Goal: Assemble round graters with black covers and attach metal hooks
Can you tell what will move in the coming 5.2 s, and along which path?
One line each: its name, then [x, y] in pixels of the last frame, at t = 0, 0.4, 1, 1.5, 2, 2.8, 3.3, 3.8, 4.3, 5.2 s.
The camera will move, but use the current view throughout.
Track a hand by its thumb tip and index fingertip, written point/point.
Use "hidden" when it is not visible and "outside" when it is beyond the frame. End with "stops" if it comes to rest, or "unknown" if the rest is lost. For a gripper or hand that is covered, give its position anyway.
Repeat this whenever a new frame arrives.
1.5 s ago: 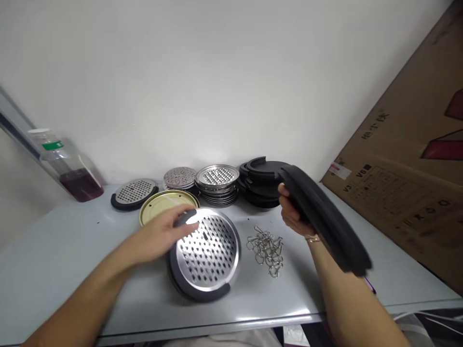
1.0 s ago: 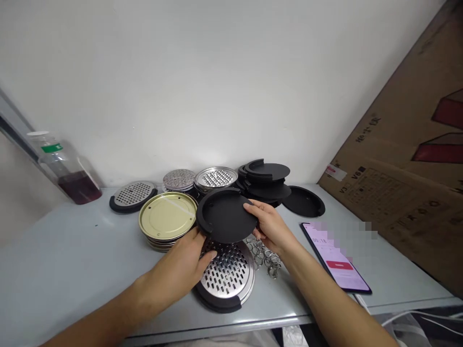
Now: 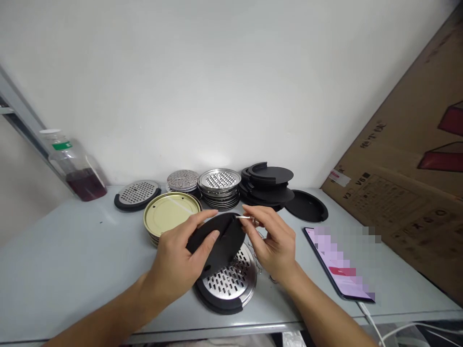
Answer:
black round plastic cover: [218, 243] [214, 266] [211, 272] [204, 283] [200, 276] [217, 289] [218, 184] [274, 171] stops
small metal hook: [243, 217] [228, 222] [235, 228] [232, 234] [227, 230] [231, 229] [233, 230] [236, 231] [238, 232] [222, 231]
left hand: [212, 231]/[217, 214] [216, 229]/[220, 216] [216, 234]/[221, 222] [213, 238]/[221, 227] [208, 231]/[215, 222] [222, 240]/[226, 231] [216, 181]/[220, 168] [289, 181]/[287, 165] [235, 238]/[245, 225] [219, 232]/[225, 232]
right hand: [247, 223]/[241, 214] [244, 228]/[226, 218] [243, 233]/[231, 227] [240, 238]/[226, 230] [237, 235]/[222, 226] [241, 221]/[231, 209] [238, 215]/[233, 216] [235, 221]/[233, 219] [244, 204]/[236, 214] [214, 238]/[209, 230]

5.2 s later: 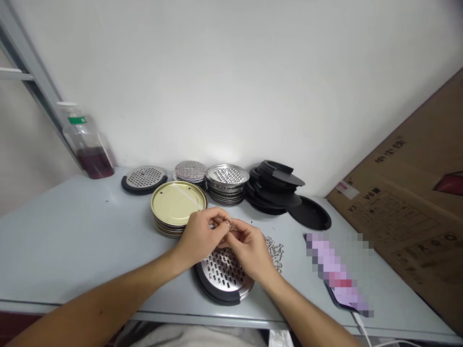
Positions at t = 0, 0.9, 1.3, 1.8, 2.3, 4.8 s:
perforated silver grater lid: [226, 268] [226, 268] [226, 268] [226, 268] [226, 268] [238, 259]
left hand: [225, 225]/[231, 226] [231, 215]/[226, 224] [232, 214]/[231, 214] [233, 218]/[230, 221] [241, 225]/[240, 229] [221, 259]/[225, 247]
right hand: [220, 230]/[215, 222] [237, 230]/[230, 219] [237, 229]/[230, 214] [240, 232]/[233, 214] [244, 236]/[243, 216] [240, 231]/[243, 233]

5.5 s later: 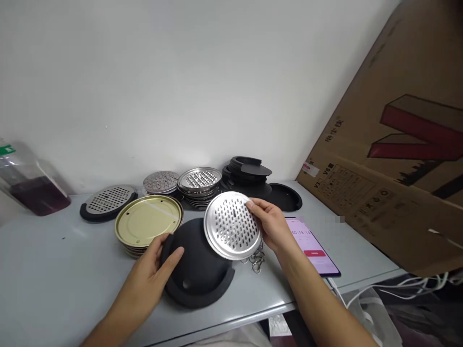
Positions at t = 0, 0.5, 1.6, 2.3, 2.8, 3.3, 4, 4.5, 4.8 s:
black round plastic cover: [197, 265] [203, 288] stops
perforated silver grater lid: [232, 226] [219, 226] [220, 230] [215, 228] [215, 210] [198, 176] [201, 177] stops
gold round metal tray: hidden hidden [193, 234] [193, 228] [121, 191] [155, 220] [171, 234] [147, 215] [147, 217]
thin perforated metal disc: hidden hidden [200, 233] [201, 226] [129, 189] [161, 219] [177, 232] [180, 189] [159, 166]
left hand: [183, 246]/[181, 234] [195, 251]/[189, 213] [187, 218]/[193, 199] [208, 254]/[194, 197] [113, 194]/[105, 171] [146, 211]/[149, 184] [166, 209]/[170, 192] [138, 194]/[142, 186] [128, 203]/[136, 198]
right hand: [248, 203]/[244, 203] [227, 203]/[223, 196] [223, 202]/[218, 190] [228, 220]/[214, 201] [230, 193]/[223, 192] [203, 186]/[204, 173] [190, 220]/[187, 219] [191, 179]/[189, 179] [172, 155]/[170, 158]

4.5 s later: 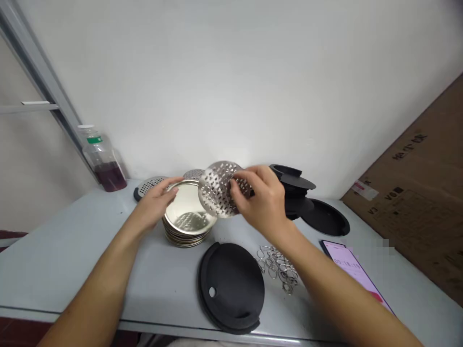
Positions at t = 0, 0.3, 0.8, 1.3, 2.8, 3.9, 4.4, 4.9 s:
black round plastic cover: [231, 287] [231, 287] [231, 287] [233, 284] [201, 263] [229, 286] [234, 291] [239, 302]
thin perforated metal disc: [223, 189] [203, 164] [197, 177] stops
left hand: [184, 187]/[185, 179] [172, 193]/[178, 189] [175, 194]/[175, 189] [216, 328]/[238, 325] [188, 222]/[187, 214] [238, 236]/[248, 241] [239, 239]/[240, 245] [240, 244]/[238, 249]
right hand: [236, 181]/[232, 180] [215, 155]/[213, 158] [202, 166]/[205, 164] [242, 242]/[238, 241] [261, 246]/[250, 235] [255, 250]/[242, 236] [248, 243]/[244, 242] [247, 242]/[240, 244]

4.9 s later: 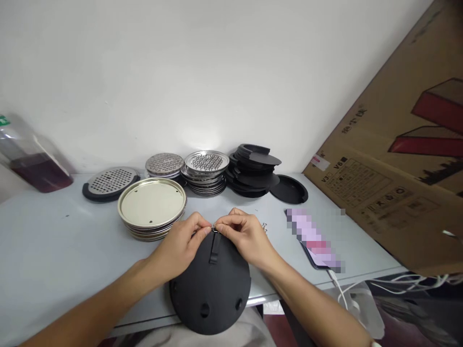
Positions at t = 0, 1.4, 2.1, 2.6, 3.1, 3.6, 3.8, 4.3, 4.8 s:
black round plastic cover: [210, 283] [206, 274] [202, 280] stops
small metal hook: [215, 228] [233, 209] [216, 222] [217, 228] [213, 224] [213, 227] [214, 225] [214, 222] [224, 228]
left hand: [210, 228]/[209, 233] [207, 226]/[210, 230] [213, 226]/[213, 222] [222, 238]/[220, 240] [209, 221]/[206, 225] [212, 221]/[215, 217] [214, 229]/[214, 220] [212, 220]/[211, 227] [221, 236]/[227, 237]
right hand: [217, 225]/[210, 228] [232, 212]/[227, 213] [215, 229]/[212, 227] [220, 226]/[213, 218] [220, 227]/[213, 222] [217, 226]/[215, 227] [221, 222]/[216, 217] [222, 225]/[210, 217] [229, 216]/[217, 207]

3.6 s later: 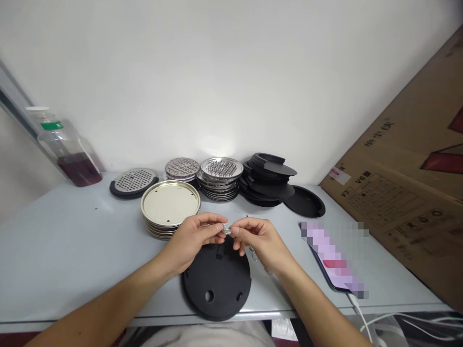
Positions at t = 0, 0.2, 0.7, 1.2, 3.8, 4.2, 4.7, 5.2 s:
black round plastic cover: [126, 192] [126, 192] [126, 192] [126, 192] [72, 176] [209, 258] [212, 284] [210, 285]
perforated silver grater lid: [135, 180] [135, 180] [135, 180] [135, 180] [77, 147] [246, 221] [234, 222] [234, 223]
small metal hook: [227, 231] [229, 230] [229, 227] [239, 234] hidden hidden hidden hidden
left hand: [227, 226]/[230, 222] [229, 233]/[228, 225] [227, 224]/[225, 232] [235, 241]/[241, 243] [76, 151]/[76, 150] [218, 220]/[216, 217] [207, 242]/[211, 215] [228, 240]/[227, 204]
right hand: [232, 230]/[229, 232] [235, 227]/[230, 222] [236, 230]/[225, 221] [244, 223]/[232, 212] [279, 188]/[282, 179] [253, 208]/[250, 195] [239, 202]/[235, 196] [238, 213]/[231, 192]

